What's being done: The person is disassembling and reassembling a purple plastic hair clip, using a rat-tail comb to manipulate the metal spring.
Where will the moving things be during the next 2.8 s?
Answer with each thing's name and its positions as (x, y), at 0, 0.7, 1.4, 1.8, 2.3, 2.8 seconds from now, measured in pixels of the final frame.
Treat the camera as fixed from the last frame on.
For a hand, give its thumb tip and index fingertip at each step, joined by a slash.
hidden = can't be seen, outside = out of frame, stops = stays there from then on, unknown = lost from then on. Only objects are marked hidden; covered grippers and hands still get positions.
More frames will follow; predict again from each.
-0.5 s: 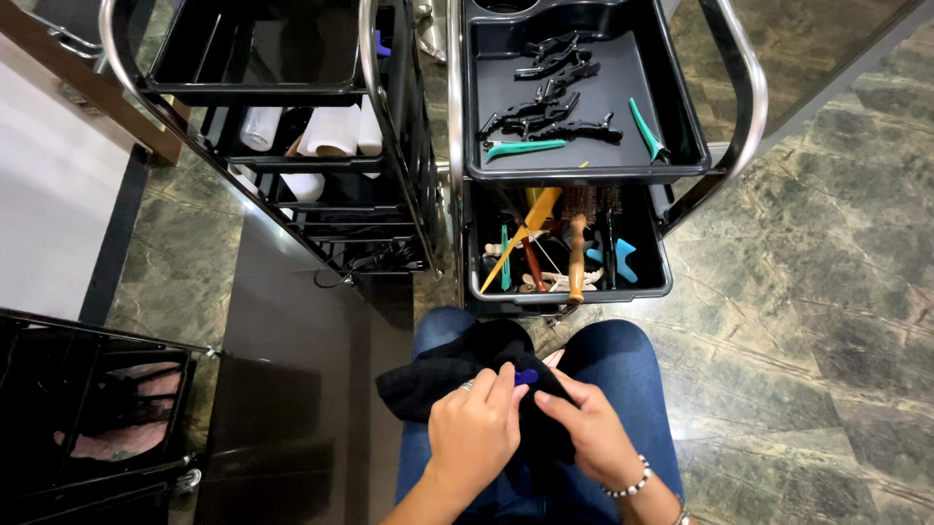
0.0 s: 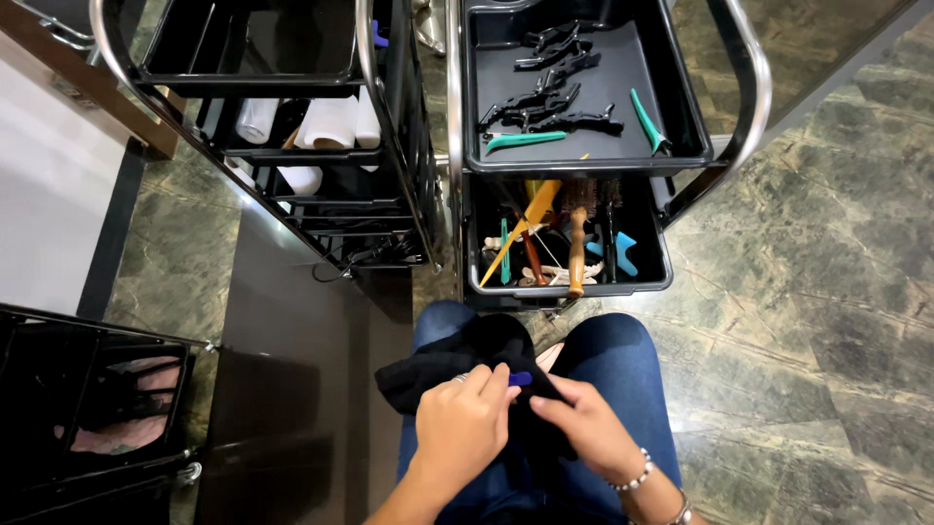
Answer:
purple plastic hair clip: (517, 379) (507, 391) (488, 365) (508, 380) (514, 396) hidden
black cloth: (474, 366) (472, 364) (530, 359) (489, 358) (488, 364) (491, 369)
left hand: (514, 391)/(503, 372) (505, 401)/(489, 405) (496, 373)/(493, 357) (515, 387)/(510, 373) (530, 405)/(527, 404) (532, 405)/(539, 366)
right hand: (532, 404)/(517, 397) (520, 420)/(521, 426) (627, 333)/(618, 320) (537, 383)/(534, 366) (544, 412)/(552, 406) (542, 387)/(543, 381)

